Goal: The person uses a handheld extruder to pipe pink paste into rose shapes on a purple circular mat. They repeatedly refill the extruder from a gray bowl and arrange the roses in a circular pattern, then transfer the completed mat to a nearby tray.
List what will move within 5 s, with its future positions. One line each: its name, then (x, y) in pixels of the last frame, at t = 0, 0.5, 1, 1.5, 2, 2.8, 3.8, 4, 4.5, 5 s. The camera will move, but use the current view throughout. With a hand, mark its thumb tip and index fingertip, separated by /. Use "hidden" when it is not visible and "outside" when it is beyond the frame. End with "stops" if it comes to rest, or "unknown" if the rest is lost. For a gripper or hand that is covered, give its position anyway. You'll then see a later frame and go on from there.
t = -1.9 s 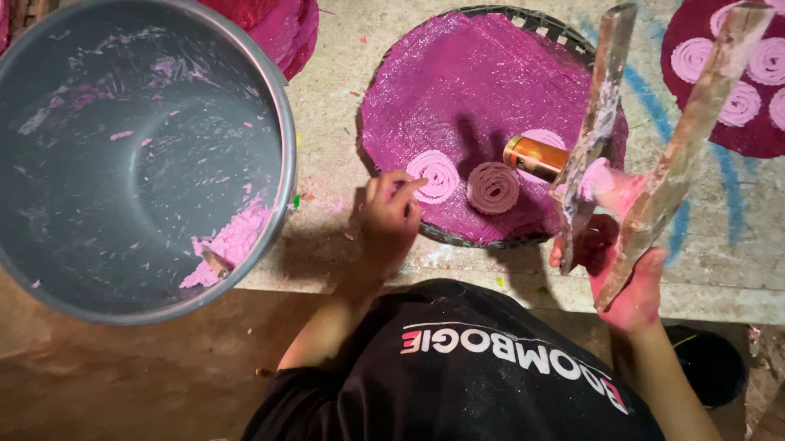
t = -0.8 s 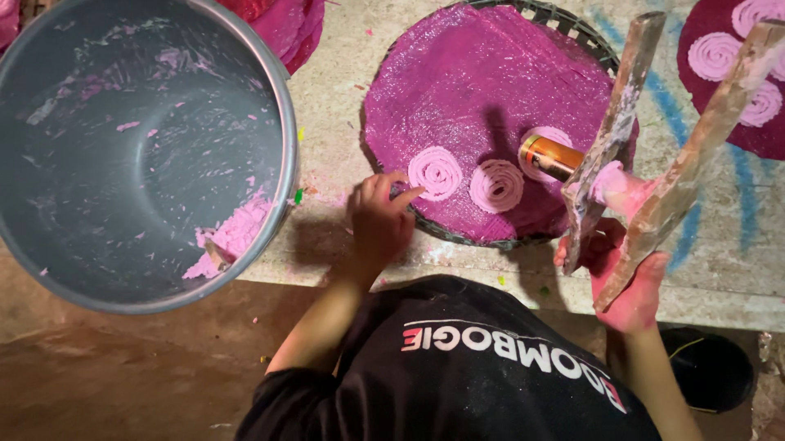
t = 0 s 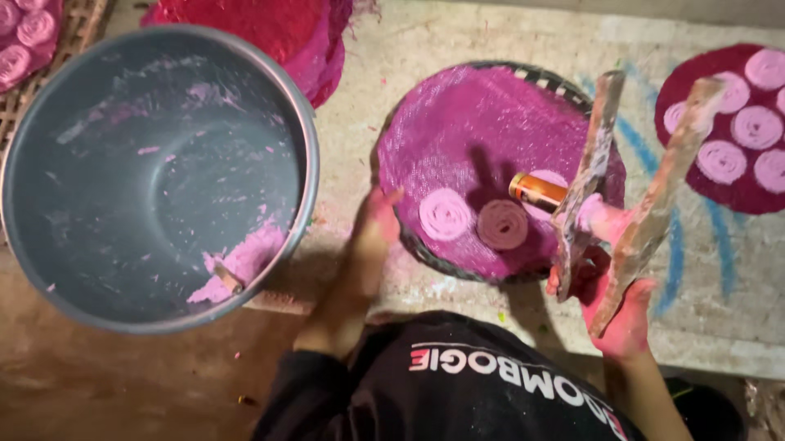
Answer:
wooden two-handled paste extruder: (607, 220) (519, 204) (486, 199) (464, 188) (474, 178) (473, 173) (465, 166) (440, 172) (453, 190) (485, 181)
round basket tray with purple mat: (497, 172) (499, 171) (483, 162) stops
left hand: (405, 183)/(407, 156) (398, 187)/(377, 157) (386, 133)/(407, 132) (360, 123)/(384, 123) (366, 112)/(394, 107) (366, 102)/(395, 97) (361, 91)/(391, 89) (333, 108)/(362, 103) (377, 163)/(392, 160) (423, 242)/(421, 216)
right hand: (658, 284)/(570, 245) (582, 227)/(528, 252) (539, 209)/(544, 253) (514, 202)/(512, 236) (525, 191)/(531, 239) (524, 188)/(528, 230) (512, 176)/(516, 216) (485, 186)/(503, 229) (503, 200)/(502, 241) (533, 204)/(509, 241)

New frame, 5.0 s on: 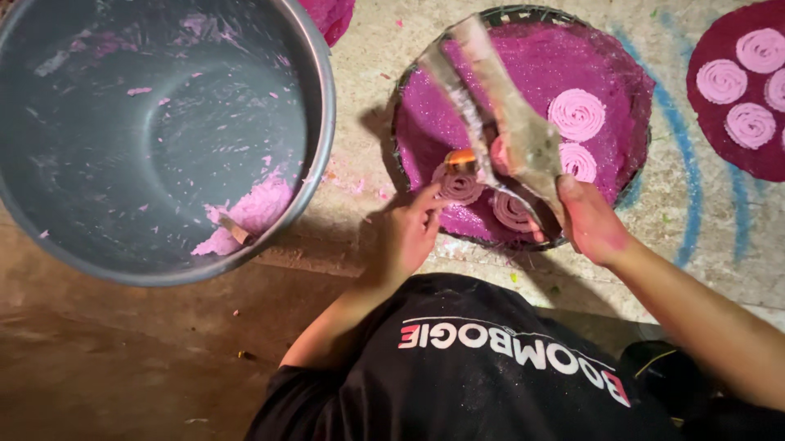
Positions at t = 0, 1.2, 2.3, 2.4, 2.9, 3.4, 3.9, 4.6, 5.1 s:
wooden two-handled paste extruder: (509, 149) (634, 184) (520, 121) (530, 128) (516, 117) (579, 109) (509, 123) (537, 95) (521, 143)
left hand: (437, 213)/(437, 186) (459, 199)/(480, 173) (414, 31)/(443, 50) (421, 38)/(449, 57) (402, 16)/(435, 37) (467, 6)/(498, 24) (395, 25)/(426, 44) outside/(459, 16) (413, 53)/(440, 69)
right hand: (562, 175)/(530, 214) (684, 233)/(600, 221) (565, 143)/(554, 175) (577, 147)/(570, 192) (562, 136)/(551, 176) (633, 127)/(632, 179) (555, 140)/(545, 173) (580, 113)/(574, 140) (571, 157)/(569, 203)

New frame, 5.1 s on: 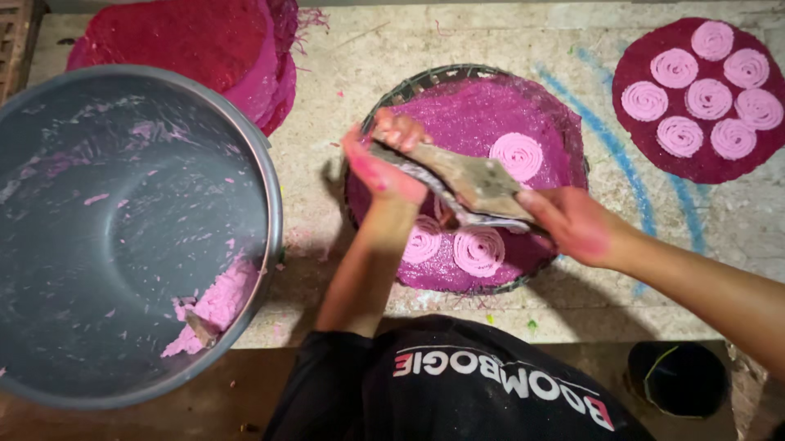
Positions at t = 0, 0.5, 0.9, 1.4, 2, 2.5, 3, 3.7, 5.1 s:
wooden two-handled paste extruder: (472, 189) (517, 137) (485, 120) (511, 106) (615, 199) (700, 232) (568, 266) outside (17, 335)
small wooden spatula: (202, 328) (202, 328) (202, 328) (202, 328) (202, 328) (202, 328) (202, 328) (202, 328) (262, 233)
left hand: (355, 124)/(383, 135) (413, 62)/(440, 78) (383, 57)/(419, 52) (437, 162)/(431, 143) (437, 208)/(441, 200) (426, 219)/(443, 199) (503, 312)/(516, 264) (180, 415)/(188, 352) (21, 352)/outside
right hand: (521, 194)/(532, 235) (562, 150)/(565, 176) (528, 133)/(537, 161) (555, 125)/(553, 157) (657, 234)/(601, 232) (739, 291)/(672, 260) (587, 347)/(584, 324) outside (279, 229)/(272, 225)

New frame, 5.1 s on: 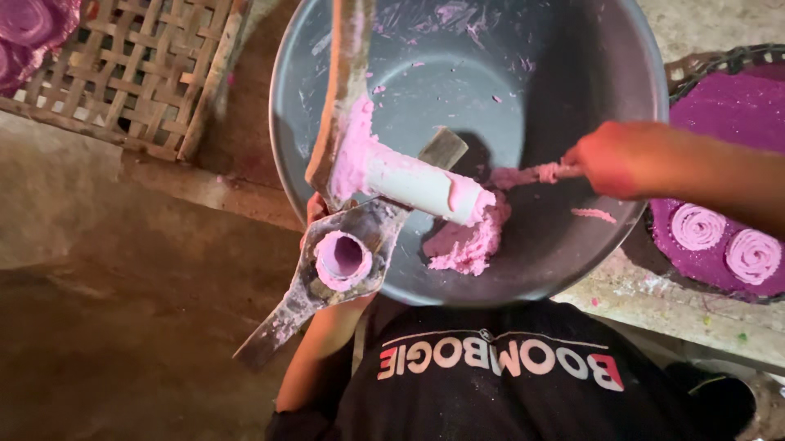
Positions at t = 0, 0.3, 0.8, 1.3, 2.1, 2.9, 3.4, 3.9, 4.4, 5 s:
wooden two-handled paste extruder: (356, 202) (369, 209) (393, 161) (424, 157) (425, 120) (409, 116) (340, 49) (329, 18) (546, 206) (722, 335)
small wooden spatula: (540, 174) (521, 196) (506, 246) (551, 194) (468, 161) (510, 155) (409, 136) (441, 153) (431, 200) (421, 246)
left hand: (362, 218)/(336, 178) (357, 214)/(343, 177) (408, 177)/(377, 140) (437, 190)/(406, 120) (433, 189)/(416, 106) (413, 152)/(381, 74) (352, 73)/(308, 27) (346, 77)/outside (491, 265)/(534, 236) (687, 360)/(721, 315)
right hand: (592, 176)/(559, 169) (562, 203)/(541, 204) (549, 260)/(501, 252) (618, 203)/(584, 199) (534, 194)/(508, 162) (481, 177)/(467, 156) (469, 187)/(446, 143) (493, 193)/(474, 165) (750, 161)/(607, 78) (771, 377)/outside

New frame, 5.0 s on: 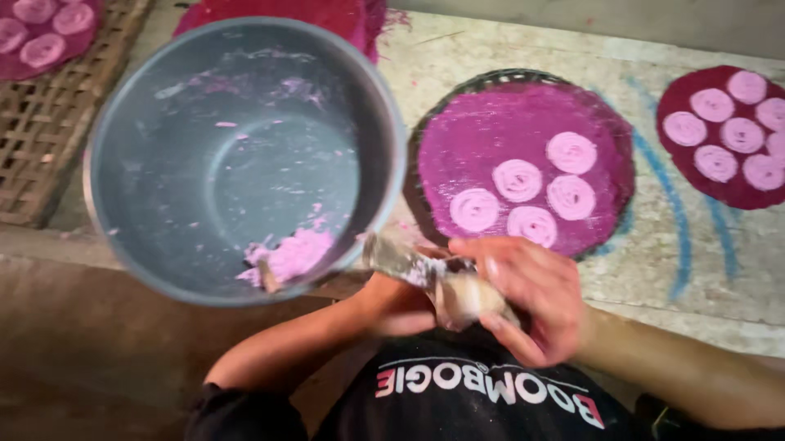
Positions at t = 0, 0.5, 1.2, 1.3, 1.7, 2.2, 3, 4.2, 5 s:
wooden two-handled paste extruder: (456, 292) (651, 207) (718, 203) (698, 205) (585, 201) (552, 180) (571, 191) (639, 173) (548, 185)
round basket tray with purple mat: (522, 165) (522, 165) (547, 179) (548, 178) (574, 157) stops
left hand: (460, 324)/(479, 282) (479, 159)/(476, 126) (452, 184)/(448, 170) (458, 198)/(451, 183) (479, 118)/(532, 99) (464, 116)/(482, 113) (488, 117)/(529, 121) (437, 168)/(429, 137) (453, 113)/(476, 120)
right hand: (473, 312)/(471, 254) (654, 295)/(615, 236) (693, 275)/(665, 231) (681, 271)/(670, 237) (649, 220)/(593, 252) (595, 199)/(581, 237) (631, 202)/(610, 241) (702, 207)/(625, 186) (592, 195)/(581, 235)

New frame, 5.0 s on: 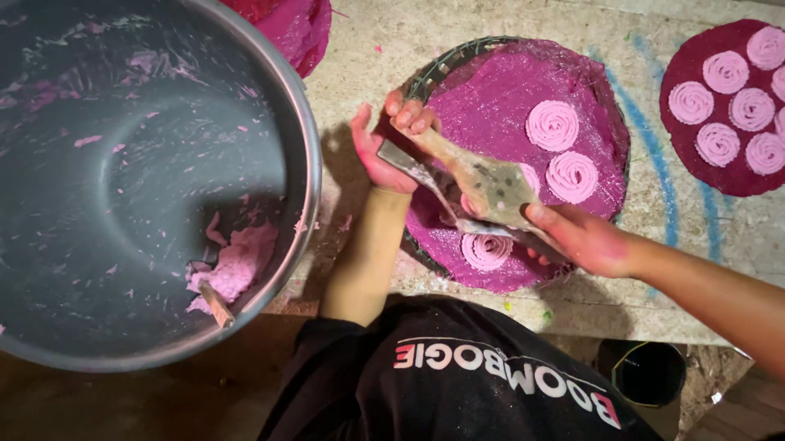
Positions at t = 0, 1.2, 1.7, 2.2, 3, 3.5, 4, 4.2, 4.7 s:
wooden two-handled paste extruder: (481, 194) (503, 201) (455, 185) (512, 175) (503, 201) (473, 150) (474, 133) (491, 124) (570, 165)
left hand: (363, 106)/(390, 116) (348, 109)/(390, 116) (297, 94)/(342, 105) (368, 82)/(408, 92) (364, 114)/(399, 122) (336, 53)/(378, 59) (420, 167)/(423, 138) (414, 173)/(410, 152) (414, 214)/(414, 205)
right hand: (533, 204)/(525, 243) (563, 212)/(563, 258) (512, 201)/(504, 234) (563, 192)/(558, 225) (555, 210)/(559, 253) (519, 171)/(508, 172) (521, 159)/(505, 177) (534, 156)/(510, 165) (619, 218)/(561, 193)

